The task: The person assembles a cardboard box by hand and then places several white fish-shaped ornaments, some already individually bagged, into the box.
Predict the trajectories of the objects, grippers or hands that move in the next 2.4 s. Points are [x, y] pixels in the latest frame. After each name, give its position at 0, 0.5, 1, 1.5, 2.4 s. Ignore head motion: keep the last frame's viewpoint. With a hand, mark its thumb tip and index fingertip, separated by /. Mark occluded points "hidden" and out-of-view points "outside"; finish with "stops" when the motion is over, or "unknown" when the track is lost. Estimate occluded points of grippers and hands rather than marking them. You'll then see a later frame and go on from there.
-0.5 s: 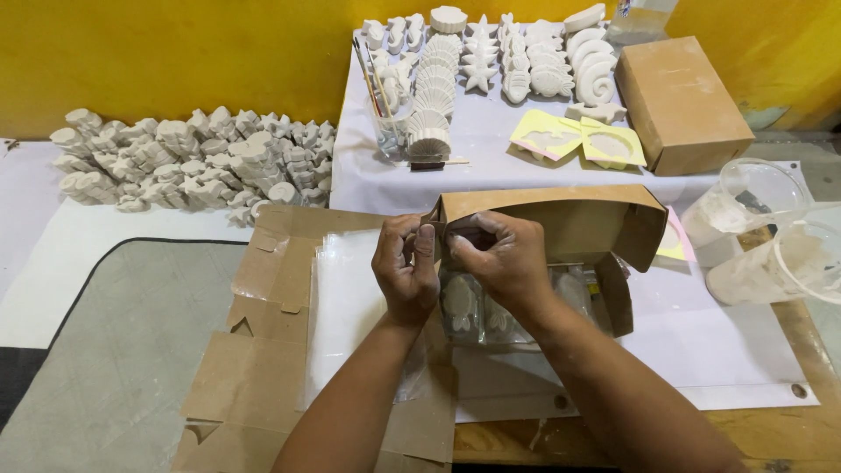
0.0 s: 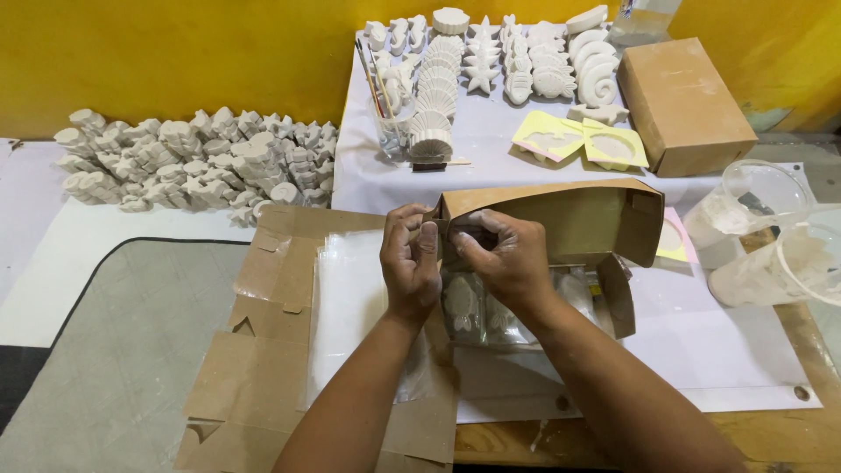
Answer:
left hand: [427, 223]/[435, 228] [452, 243]/[433, 246] [444, 237]/[439, 250] [435, 235]/[425, 228] [449, 245]/[439, 213]

